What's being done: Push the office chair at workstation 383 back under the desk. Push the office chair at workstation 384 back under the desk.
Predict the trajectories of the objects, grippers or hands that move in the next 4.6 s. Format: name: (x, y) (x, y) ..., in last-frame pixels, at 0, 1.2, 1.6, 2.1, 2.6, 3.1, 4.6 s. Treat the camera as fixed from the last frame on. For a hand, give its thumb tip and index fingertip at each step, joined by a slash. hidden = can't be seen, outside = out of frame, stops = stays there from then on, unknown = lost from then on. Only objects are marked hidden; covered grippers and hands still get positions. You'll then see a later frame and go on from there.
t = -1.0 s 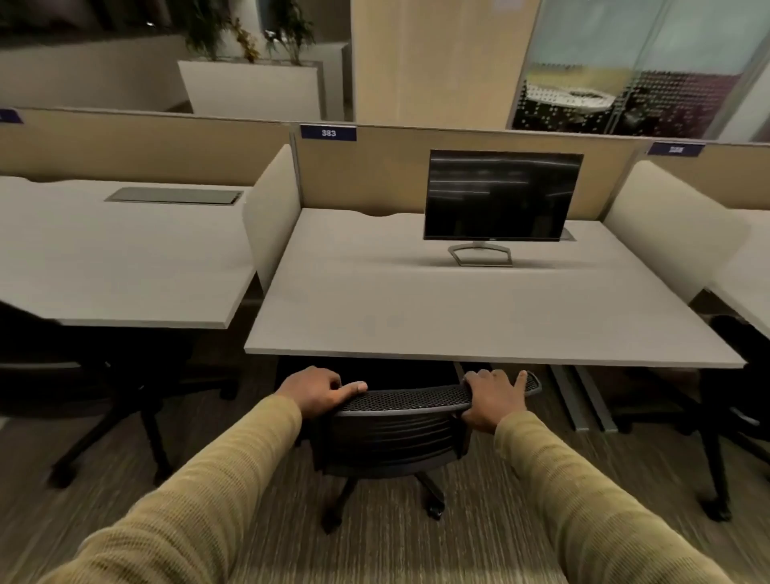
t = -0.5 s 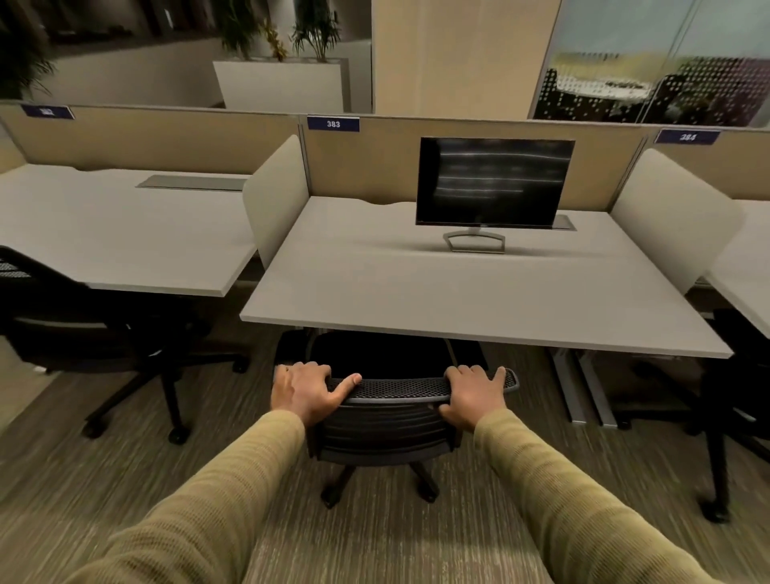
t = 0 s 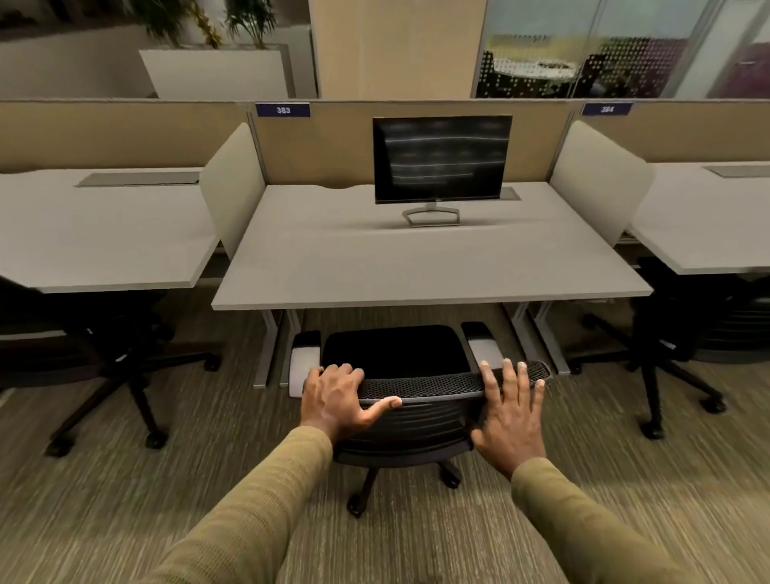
black mesh office chair: (401, 415) (474, 336) (466, 300) (481, 292) (384, 357) stops
black mesh office chair: (716, 319) (716, 319) (716, 319) (716, 319) (716, 319) (716, 319) outside
left hand: (396, 396)/(358, 390) (464, 314)/(423, 314) (453, 285)/(417, 285) (468, 280)/(437, 278) (649, 269)/(612, 259) outside/(730, 262) outside
right hand: (472, 432)/(486, 367) (503, 341)/(525, 287) (497, 313)/(513, 263) (514, 304)/(519, 264) (655, 292)/(667, 247) outside outside

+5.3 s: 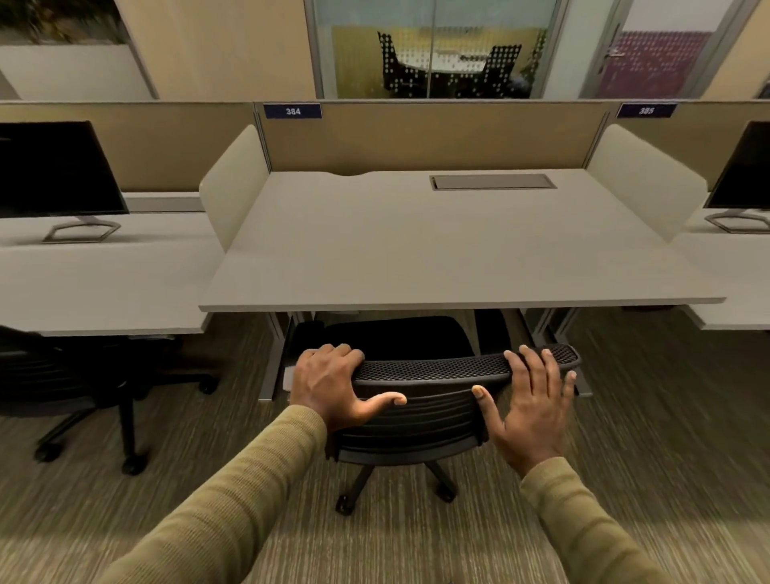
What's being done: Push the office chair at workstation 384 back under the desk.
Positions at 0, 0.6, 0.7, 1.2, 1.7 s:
black mesh office chair: (409, 409) (466, 352) (475, 342) (500, 321) (507, 322)
left hand: (403, 389)/(360, 365) (447, 325)/(407, 316) (451, 315)/(412, 308) (480, 293)/(439, 290) (435, 314)/(411, 277)
right hand: (485, 383)/(511, 355) (525, 326)/(542, 310) (524, 317)/(542, 304) (543, 300)/(560, 288) (460, 320)/(471, 279)

